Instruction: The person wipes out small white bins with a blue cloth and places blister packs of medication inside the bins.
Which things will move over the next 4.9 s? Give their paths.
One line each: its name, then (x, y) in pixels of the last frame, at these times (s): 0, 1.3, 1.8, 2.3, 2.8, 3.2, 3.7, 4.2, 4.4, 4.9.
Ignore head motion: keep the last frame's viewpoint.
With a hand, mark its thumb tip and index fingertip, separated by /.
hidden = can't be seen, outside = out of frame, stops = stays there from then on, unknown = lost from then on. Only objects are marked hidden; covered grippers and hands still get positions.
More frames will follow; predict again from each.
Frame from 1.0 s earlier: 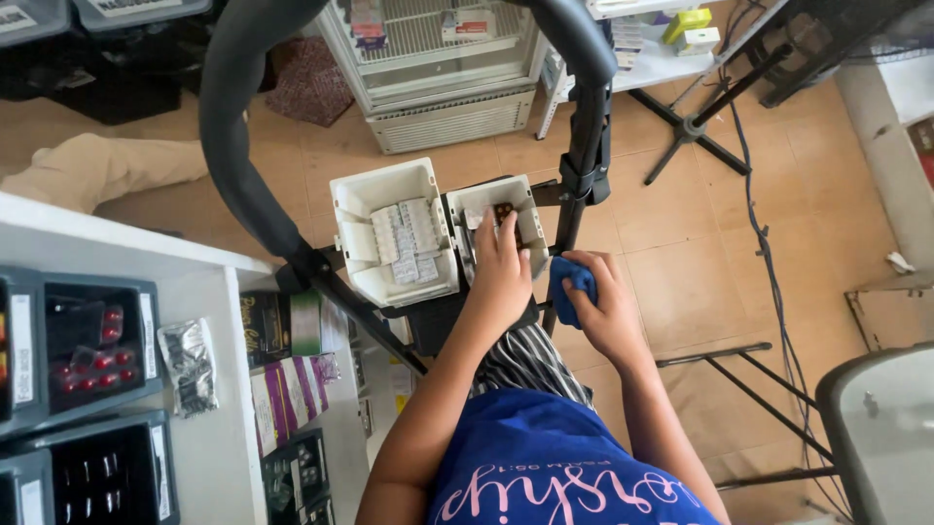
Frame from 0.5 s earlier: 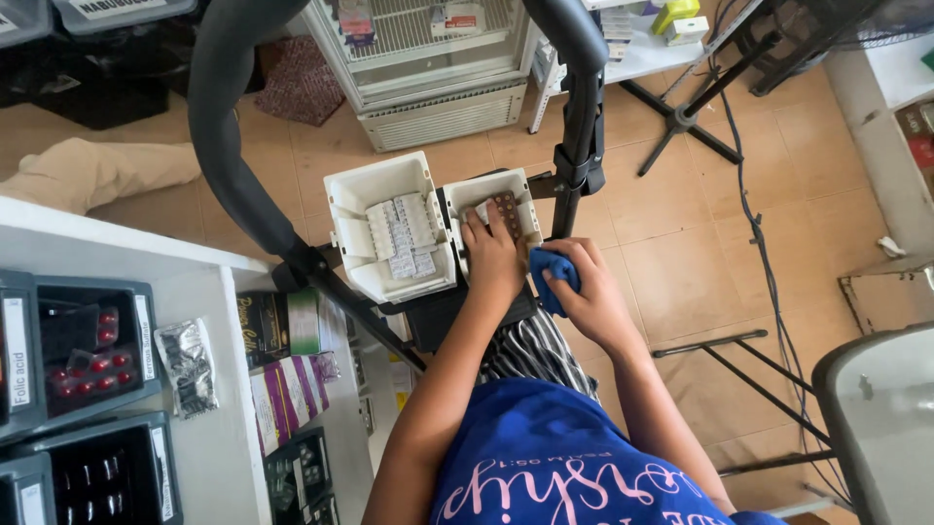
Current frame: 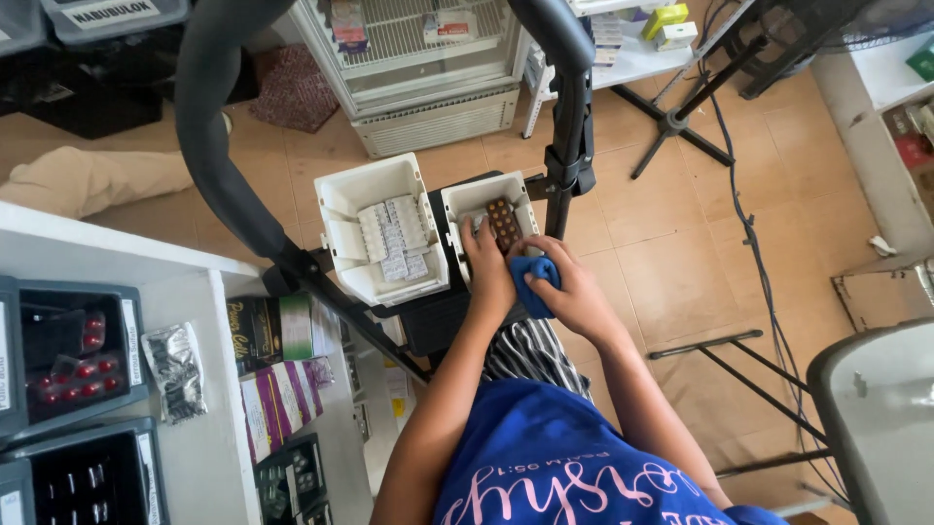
blue cloth: (534, 283) (544, 289) (541, 286) (544, 286) (539, 286) (544, 292) (537, 283) (584, 274) (578, 273) (450, 278)
small white plastic bin: (489, 217) (489, 217) (489, 217) (489, 217) (489, 217) (494, 218) (507, 221) (525, 218) (493, 190) (321, 252)
bunch of pill blister packs: (496, 225) (499, 226) (506, 221) (508, 213) (500, 213) (502, 217) (480, 221) (283, 313) (260, 342) (253, 384)
left hand: (515, 248)/(485, 214) (521, 243)/(474, 213) (528, 236)/(502, 219) (530, 232)/(493, 207) (520, 230)/(491, 209) (504, 217)/(504, 209) (493, 230)/(471, 200) (292, 331)/(260, 275) (264, 357)/(227, 313) (266, 395)/(231, 354)
right hand: (530, 279)/(526, 240) (538, 286)/(539, 231) (535, 282)/(534, 231) (537, 285)/(542, 242) (535, 287)/(533, 249) (538, 293)/(539, 261) (529, 297)/(526, 254) (577, 267)/(578, 231) (572, 264)/(575, 231) (442, 273)/(433, 241)

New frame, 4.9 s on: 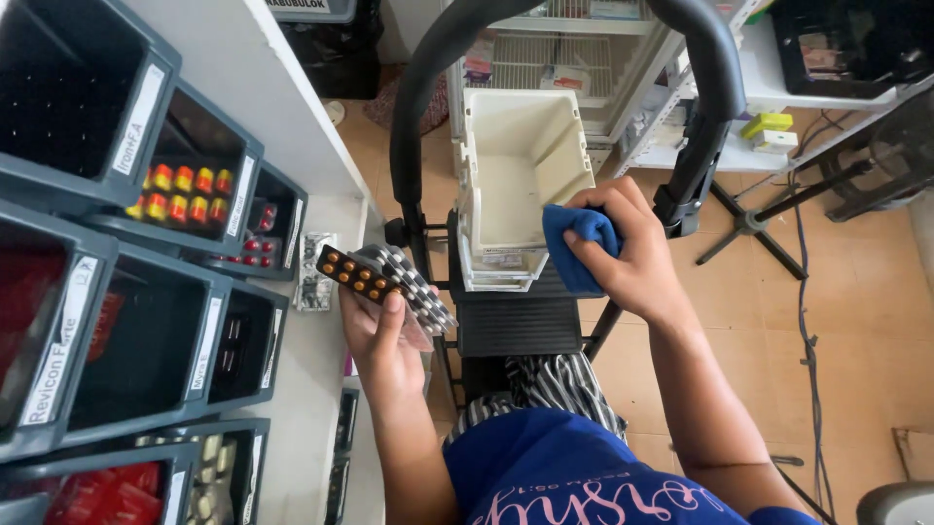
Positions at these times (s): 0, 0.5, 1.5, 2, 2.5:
blue cloth: (578, 245) (566, 248) (558, 245) (556, 247) (551, 263)
bunch of pill blister packs: (385, 286) (375, 294) (357, 290) (359, 293) (375, 290)
left hand: (397, 296)/(369, 258) (384, 301)/(363, 269) (368, 298)/(335, 262) (371, 301)/(339, 267) (387, 299)/(361, 266)
right hand: (572, 239)/(574, 209) (559, 243)/(560, 213) (552, 238)/(552, 208) (550, 237)/(550, 210) (543, 264)/(541, 215)

